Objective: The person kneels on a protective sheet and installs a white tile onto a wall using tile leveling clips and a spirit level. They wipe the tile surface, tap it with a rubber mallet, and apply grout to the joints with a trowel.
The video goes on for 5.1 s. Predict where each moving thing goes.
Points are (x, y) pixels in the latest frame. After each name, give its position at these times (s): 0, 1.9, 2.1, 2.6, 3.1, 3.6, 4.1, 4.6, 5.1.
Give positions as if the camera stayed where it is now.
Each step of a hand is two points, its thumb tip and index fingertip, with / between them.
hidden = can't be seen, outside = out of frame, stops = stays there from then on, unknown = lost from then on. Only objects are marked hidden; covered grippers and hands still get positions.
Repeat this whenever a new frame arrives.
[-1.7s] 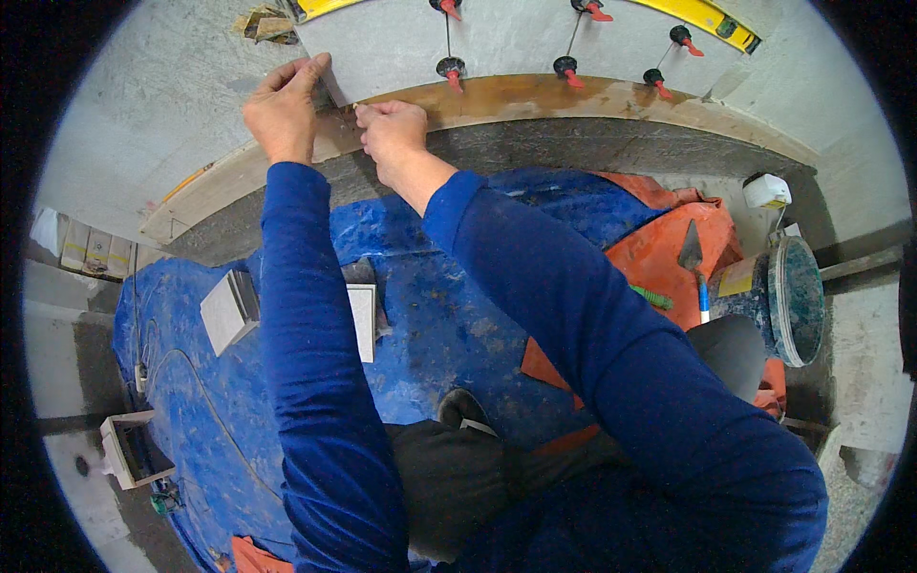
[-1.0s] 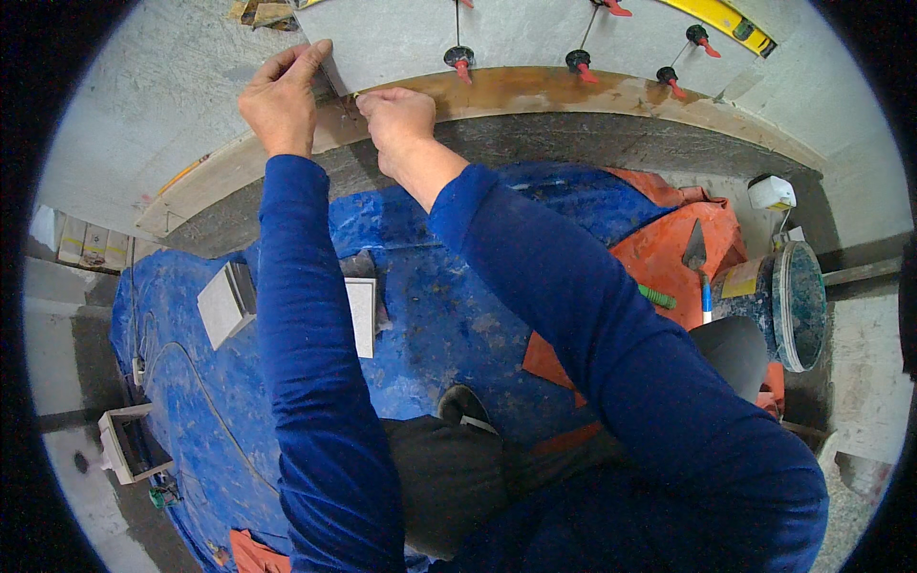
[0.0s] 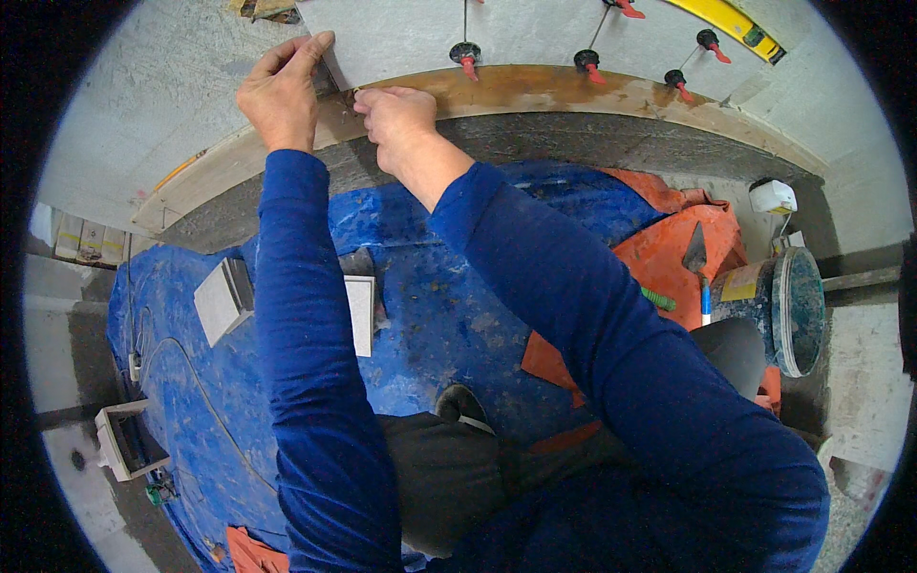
small tile wedge spacer: (355, 92) hidden hidden hidden (523, 174) (521, 181) (521, 190) (516, 192) (511, 195)
left hand: (329, 34)/(312, 41) (288, 55)/(280, 73) (261, 75)/(268, 99) (274, 141)/(290, 142) (339, 97)/(348, 96) (347, 95)/(355, 95) (345, 97)/(355, 94) (339, 96)/(349, 94) (348, 90)/(355, 91)
right hand: (356, 94)/(362, 95) (367, 170)/(372, 173) (447, 214)/(448, 216) (487, 173)/(486, 177) (522, 177)/(522, 181) (519, 187)/(521, 190) (521, 188)/(523, 192) (513, 196)/(516, 199) (513, 200)/(515, 205)

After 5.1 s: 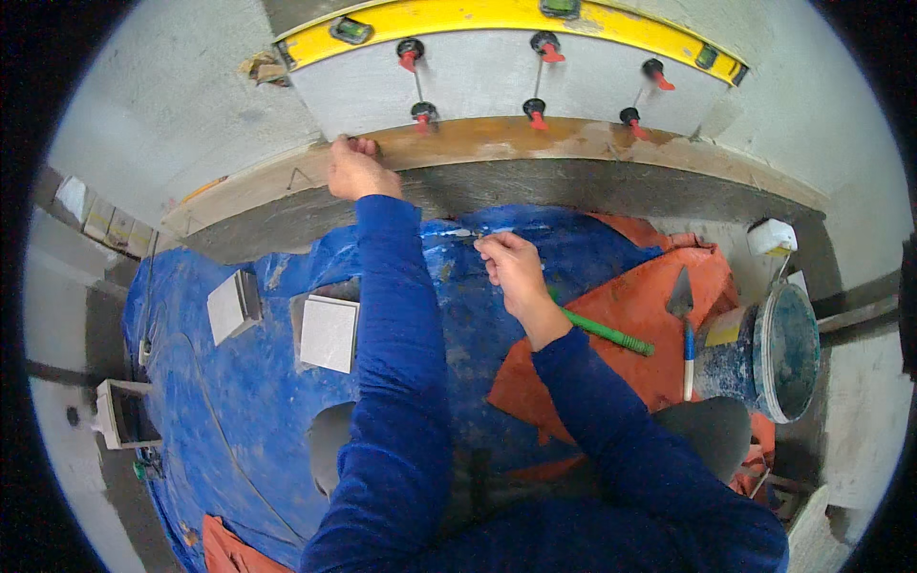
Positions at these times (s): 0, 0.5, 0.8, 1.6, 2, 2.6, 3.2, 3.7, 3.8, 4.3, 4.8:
green rubber mallet: (595, 328) (595, 328) (595, 328) (595, 328) (595, 328) (595, 328) (566, 312) (368, 169) (360, 165) (359, 163) (367, 164)
small tile wedge spacer: (476, 236) (479, 240) (468, 246) (487, 264) (485, 275) hidden hidden hidden hidden hidden hidden
left hand: (342, 139)/(348, 139) (349, 135)/(355, 141) (355, 165)/(370, 167) (328, 146)/(343, 149) (316, 158)/(339, 150) (309, 150)/(330, 145) (340, 141)/(359, 150) (393, 144)/(375, 140) (388, 141)/(367, 138) (386, 139)/(365, 137) (373, 142)/(370, 140)
right hand: (476, 241)/(480, 245) (475, 247)/(478, 251) (467, 249)/(469, 252) (485, 268)/(491, 271) (483, 279)/(488, 282) (476, 314)/(482, 313) (575, 328)/(576, 312) (417, 194)/(418, 162) (409, 186)/(412, 156) (411, 185)/(418, 156) (420, 185)/(423, 155)

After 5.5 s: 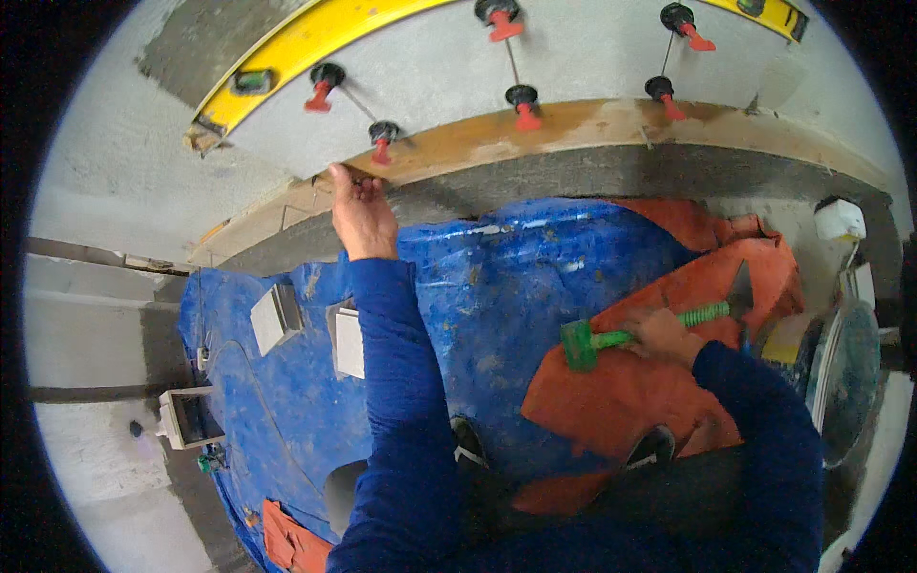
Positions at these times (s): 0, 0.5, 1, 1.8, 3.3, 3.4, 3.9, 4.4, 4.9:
green rubber mallet: (628, 335) (627, 331) (625, 330) (650, 320) (640, 321) (662, 302) (808, 211) (808, 196) (802, 206)
left hand: (329, 168)/(349, 164) (323, 186)/(340, 176) (322, 192)/(338, 181) (365, 144)/(382, 162) (328, 145)/(373, 145) (335, 142)/(370, 142) (328, 140)/(362, 134) (306, 161)/(308, 174) (299, 151)/(296, 149)
right hand: (626, 351)/(626, 331) (628, 346)/(632, 326) (625, 347)/(628, 324) (660, 336)/(662, 317) (643, 324)/(642, 308) (664, 305)/(668, 293) (811, 171)/(798, 174) (817, 167)/(808, 163) (812, 167)/(801, 161)

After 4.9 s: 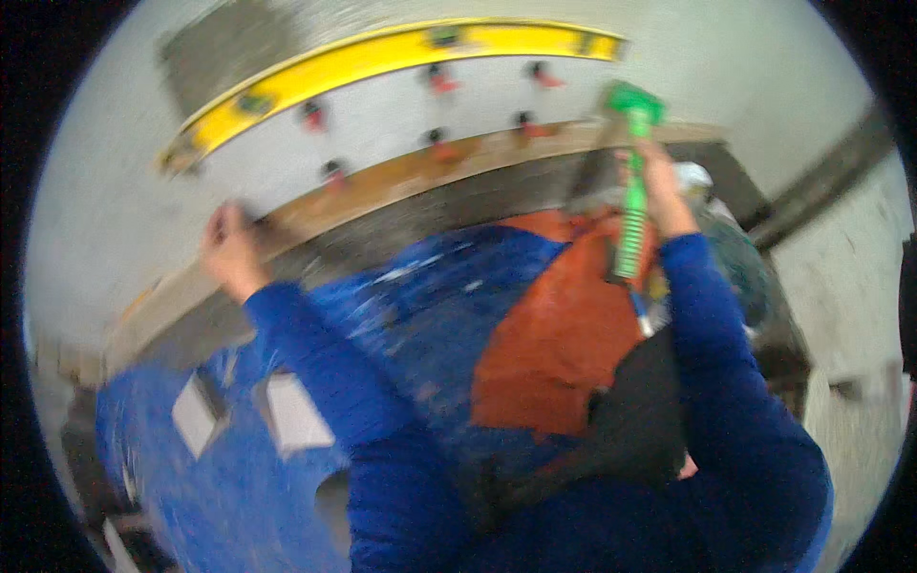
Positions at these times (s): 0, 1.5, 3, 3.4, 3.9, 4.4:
green rubber mallet: (636, 165) (637, 154) stops
left hand: (232, 206)/(225, 208) (332, 144)/(264, 163) (340, 138)/(270, 157) (334, 141)/(270, 159) stops

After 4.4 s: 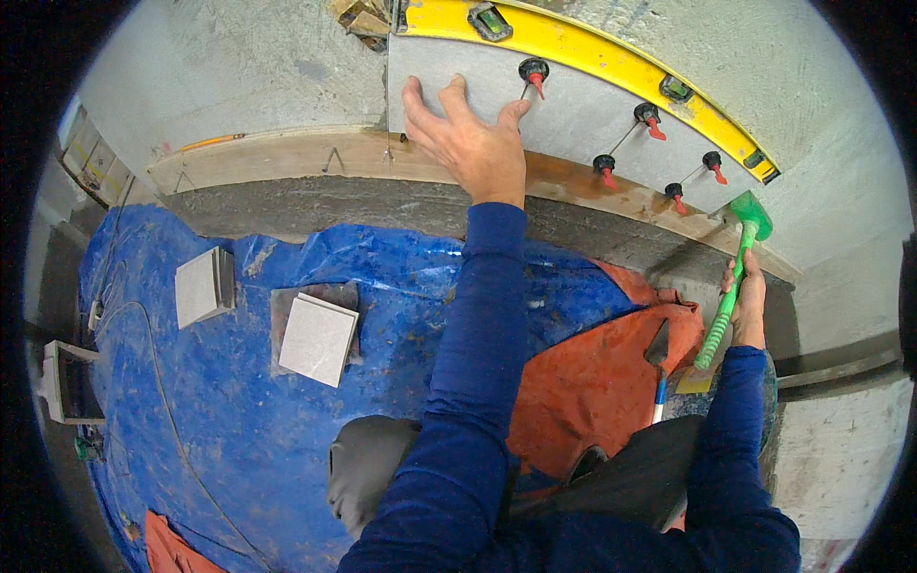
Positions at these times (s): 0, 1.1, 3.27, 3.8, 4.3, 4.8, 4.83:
green rubber mallet: (739, 264) (742, 263) (741, 268) (740, 263) (734, 280) (568, 344) (565, 355)
left hand: (519, 106)/(462, 80) (522, 105)/(461, 83) (523, 109)/(461, 85) (524, 107)/(462, 81) (509, 101)/(459, 90) (370, 123)/(357, 132) (369, 122)/(356, 131)
right hand: (749, 249)/(739, 258) (752, 252)/(743, 257) (750, 251)/(740, 257) (751, 248)/(741, 254) (747, 256)/(743, 262) (564, 358)/(564, 343) (559, 364)/(560, 349)

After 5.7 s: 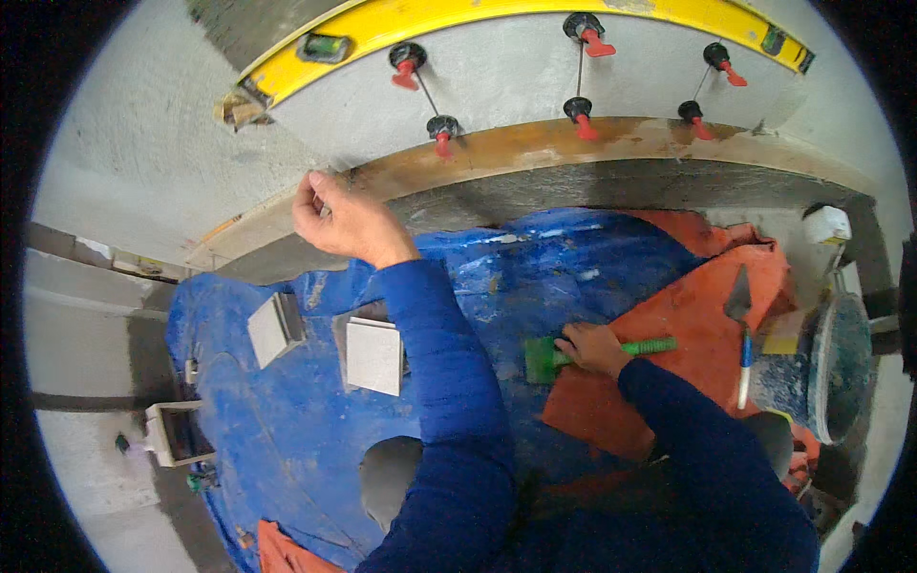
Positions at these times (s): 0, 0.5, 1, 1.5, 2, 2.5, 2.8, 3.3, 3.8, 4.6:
left hand: (314, 177)/(309, 180) (301, 158)/(281, 160) (271, 185)/(243, 190) (203, 123)/(201, 102) (206, 129)/(199, 113) (211, 125)/(207, 127) (227, 124)/(216, 124) (224, 144)/(206, 136) (205, 166)/(190, 172) (386, 91)/(331, 104)
right hand: (558, 346)/(568, 336) (563, 353)/(568, 336) (569, 346)/(575, 337) (580, 338)/(584, 328) (579, 336)/(582, 325) (583, 338)/(586, 324) (589, 338)/(587, 325) (574, 345)/(575, 332) (565, 335)/(569, 326) (597, 282)/(603, 276)

